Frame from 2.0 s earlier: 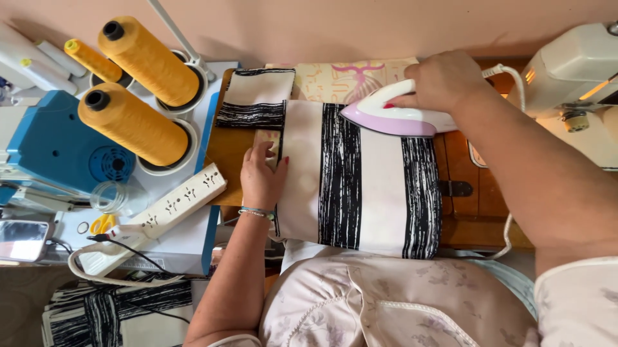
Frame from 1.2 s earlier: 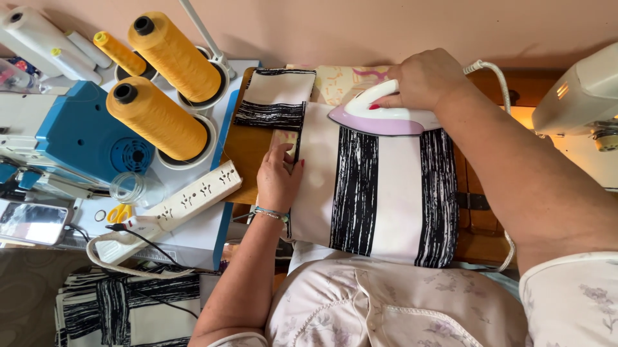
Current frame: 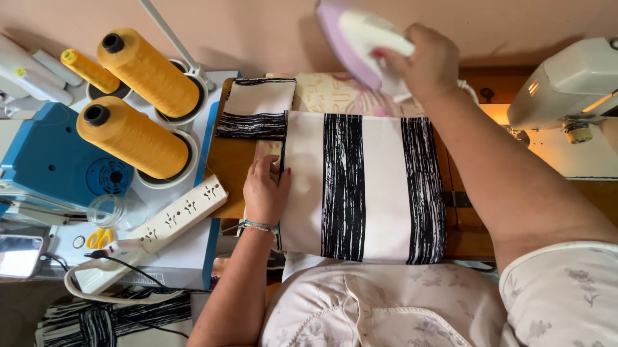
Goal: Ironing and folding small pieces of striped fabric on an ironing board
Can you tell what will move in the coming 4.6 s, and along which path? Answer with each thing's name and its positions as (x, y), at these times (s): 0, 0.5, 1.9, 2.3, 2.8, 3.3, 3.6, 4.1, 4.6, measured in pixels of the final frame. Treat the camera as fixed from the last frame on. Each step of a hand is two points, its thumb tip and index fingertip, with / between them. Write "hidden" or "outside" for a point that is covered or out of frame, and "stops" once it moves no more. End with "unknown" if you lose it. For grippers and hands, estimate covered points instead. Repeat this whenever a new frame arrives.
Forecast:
white and lilac iron: (367, 48) (441, 54) (436, 61) (436, 61) (432, 61) (407, 170) (405, 160) (384, 140) (355, 142)
black and white striped fabric piece: (362, 187) (362, 188) (486, 251) (358, 199) (351, 198) stops
left hand: (284, 172)/(276, 160) (293, 171)/(281, 156) (309, 272)/(311, 267) (276, 144)/(267, 153) (273, 155)/(269, 157) (273, 155)/(269, 159) (273, 156)/(269, 159) (274, 157)/(268, 157) (274, 160)/(264, 148)
right hand: (377, 53)/(403, 49) (442, 79)/(456, 74) unknown

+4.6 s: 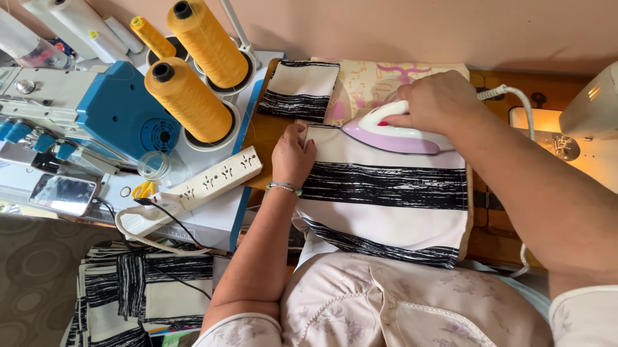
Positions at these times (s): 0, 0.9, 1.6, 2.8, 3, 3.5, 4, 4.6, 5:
white and lilac iron: (398, 131) (355, 134) (429, 137) (421, 183) (447, 134) (446, 51) stops
black and white striped fabric piece: (382, 193) (374, 196) (381, 194) (380, 195) (379, 191) (377, 188) (392, 198) (396, 170) (407, 142)
left hand: (311, 144)/(302, 131) (303, 145)/(298, 114) (298, 143)/(300, 114) (304, 152)/(296, 134) (309, 152)/(296, 134) (316, 156)/(299, 141) (341, 164)/(335, 151) (311, 77)/(295, 91) (266, 156)/(281, 156)
right hand: (386, 124)/(404, 104) (333, 122)/(346, 109) (410, 130)/(429, 110) (407, 176)/(429, 161) (429, 122)/(456, 107) (456, 76)/(466, 68) (413, 173)/(403, 138) (485, 127)/(482, 101) (553, 175)/(549, 169)

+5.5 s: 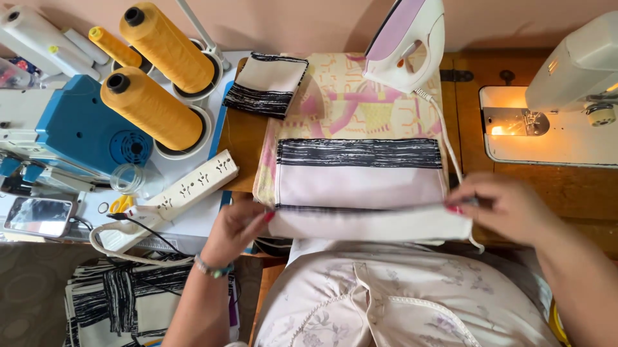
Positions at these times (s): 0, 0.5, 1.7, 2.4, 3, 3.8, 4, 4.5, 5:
black and white striped fabric piece: (361, 188) (364, 175) (363, 173) (368, 152) (393, 162) (382, 182) (380, 160) (373, 152) (375, 153)
left hand: (269, 214)/(272, 216) (281, 153)/(278, 150) (292, 146)/(289, 138) (298, 104)/(306, 94) (378, 191)/(405, 160) (354, 226)/(376, 208) (360, 208)/(373, 182) (350, 170)/(337, 141) (329, 175)/(321, 142)
right hand: (457, 208)/(448, 199) (429, 146)/(428, 136) (438, 147)/(436, 141) (445, 135)/(451, 125) (485, 198)/(466, 175) (462, 214)/(449, 210) (425, 154)/(420, 143) (391, 116)/(395, 109) (418, 88)/(434, 82)

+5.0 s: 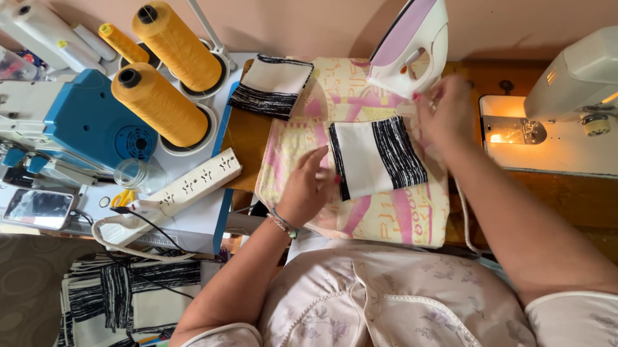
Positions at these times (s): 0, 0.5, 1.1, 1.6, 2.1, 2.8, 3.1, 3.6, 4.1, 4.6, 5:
white and lilac iron: (410, 50) (392, 64) (381, 133) (358, 129) (358, 129) (420, 81) (395, 155) (362, 190) (395, 155) (387, 105) (397, 85)
black and white striped fabric piece: (377, 158) (376, 159) (377, 166) (375, 166) (376, 166) (374, 160) (368, 173) (366, 149) (372, 165) (375, 159) (375, 154)
left hand: (331, 179)/(324, 146) (345, 176)/(337, 148) (345, 181)/(323, 166) (347, 181)/(324, 157) (348, 180)/(321, 166) (342, 173)/(319, 166) (306, 151)/(317, 141) (313, 148)/(336, 135) (313, 150)/(337, 133) (313, 156)/(336, 148) (327, 148)/(337, 135)
right hand: (419, 97)/(436, 91) (403, 63)/(420, 49) (372, 128)/(394, 108) (350, 123)/(363, 104) (344, 127)/(351, 101) (406, 63)/(438, 51) (389, 149)/(416, 124) (358, 188)/(375, 170) (387, 150)/(410, 135) (371, 98)/(397, 75) (381, 73)/(412, 47)

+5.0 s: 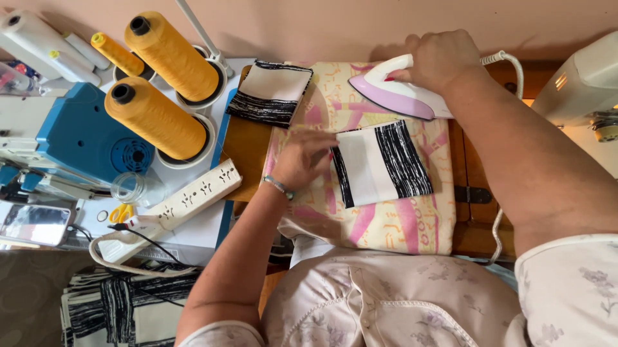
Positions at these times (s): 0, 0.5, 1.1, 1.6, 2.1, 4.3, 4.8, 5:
white and lilac iron: (401, 92) (422, 93) stops
black and white striped fabric piece: (380, 163) (386, 165) (308, 83) (278, 64) (259, 91) (264, 91) stops
black and white striped fabric piece: (159, 310) hidden hidden hidden hidden (141, 324) (128, 334) outside
left hand: (331, 158)/(341, 145) (389, 146)/(368, 124) (300, 56)/(295, 55) (269, 20)/(264, 28) (286, 85)/(285, 86) (129, 322)/(127, 326) (101, 340)/(99, 345) outside
right hand: (384, 80)/(415, 53) (531, 173)/(537, 167) (549, 197)/(559, 190) (549, 202)/(557, 193) (546, 202)/(553, 193) unknown

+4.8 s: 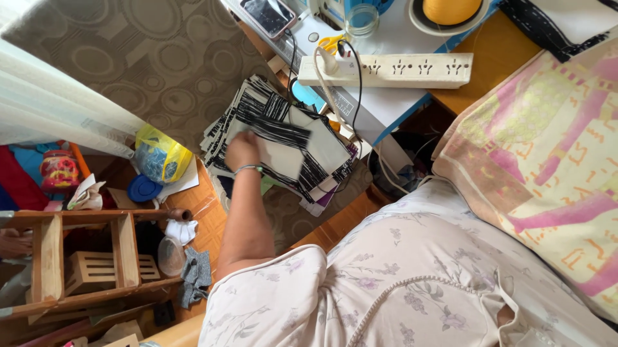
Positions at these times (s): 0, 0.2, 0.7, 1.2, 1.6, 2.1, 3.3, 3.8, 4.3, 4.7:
black and white striped fabric piece: (277, 147) (234, 103) outside outside outside outside outside outside (570, 211) (559, 210)
left hand: (255, 135)/(250, 138) (236, 106)/(238, 106) outside outside outside (610, 86)/(576, 92) outside/(607, 250) (508, 86)/(522, 91) (570, 83)/(551, 84) (556, 92)/(545, 83)

